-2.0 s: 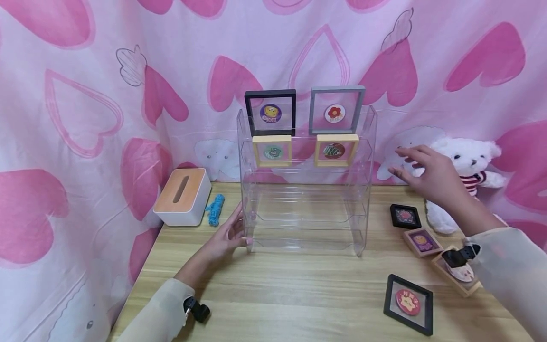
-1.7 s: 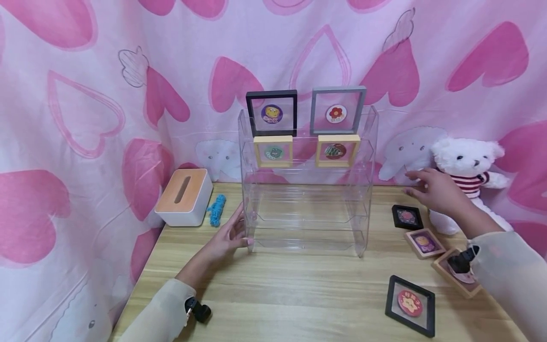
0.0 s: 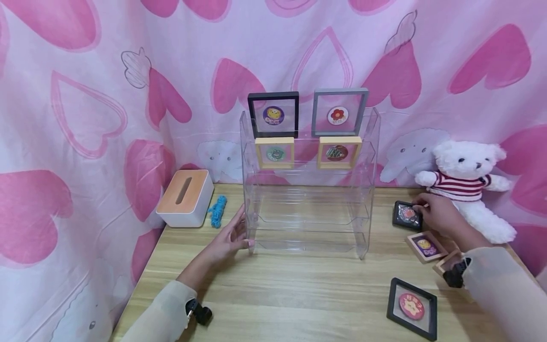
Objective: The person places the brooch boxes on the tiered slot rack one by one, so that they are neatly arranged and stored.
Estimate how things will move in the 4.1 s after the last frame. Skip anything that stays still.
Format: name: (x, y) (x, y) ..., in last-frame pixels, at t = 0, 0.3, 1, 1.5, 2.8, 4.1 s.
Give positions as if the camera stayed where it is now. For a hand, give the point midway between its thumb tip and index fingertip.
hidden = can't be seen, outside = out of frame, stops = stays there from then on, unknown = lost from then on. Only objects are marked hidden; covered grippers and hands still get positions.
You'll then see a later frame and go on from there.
small black brooch box with dark floral brooch: (408, 216) (411, 207) (410, 186) (385, 179) (334, 186) (332, 187)
right hand: (419, 207) (425, 200) (430, 181) (404, 173) (343, 181) (367, 180)

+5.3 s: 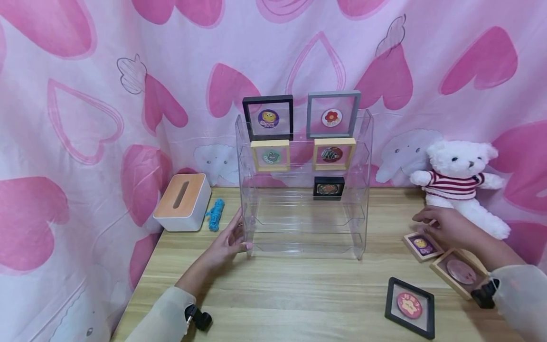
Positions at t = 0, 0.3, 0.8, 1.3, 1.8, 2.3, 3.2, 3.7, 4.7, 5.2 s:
small pale pink brooch box with purple and yellow badge: (422, 246) (422, 246) (421, 246) (418, 241) (414, 234) (408, 215) (363, 189) (313, 180) (274, 189) (272, 188)
right hand: (420, 227) (422, 236) (424, 237) (423, 232) (423, 226) (423, 211) (380, 183) (324, 176) (278, 187) (276, 187)

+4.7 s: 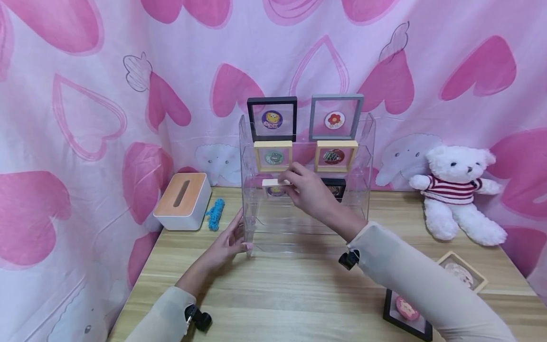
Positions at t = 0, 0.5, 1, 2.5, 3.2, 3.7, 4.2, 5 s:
large black brooch box with red paw badge: (406, 312) (406, 312) (406, 312) (406, 312) (406, 312) (409, 309) (409, 309) (405, 281)
right hand: (280, 187) (278, 188) (279, 186) (373, 201) (405, 256) (420, 297) (424, 299) (424, 272)

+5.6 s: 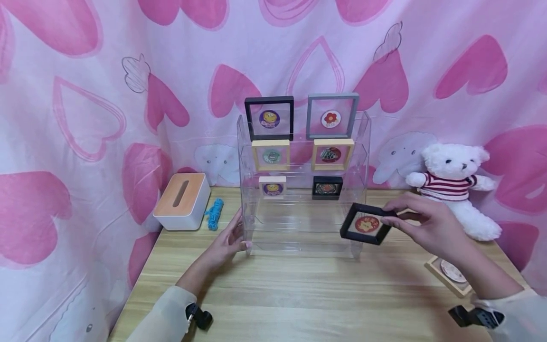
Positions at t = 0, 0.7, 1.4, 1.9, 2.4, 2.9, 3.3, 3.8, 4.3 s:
large black brooch box with red paw badge: (368, 224) (333, 204) (328, 214) stops
right hand: (390, 221) (349, 202) (341, 209) (343, 206) (367, 206) (406, 219) (437, 235) (446, 252) (444, 256)

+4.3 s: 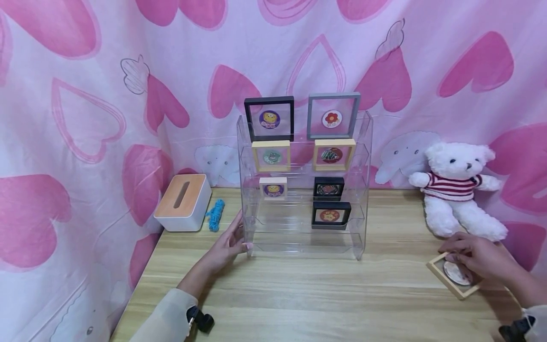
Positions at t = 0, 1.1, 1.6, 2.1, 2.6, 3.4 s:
wooden brooch box with white badge: (456, 273) (435, 254) (397, 232) (327, 212) (280, 204) (268, 216)
right hand: (449, 257) (452, 239) (428, 219) (361, 199) (295, 198) (280, 209)

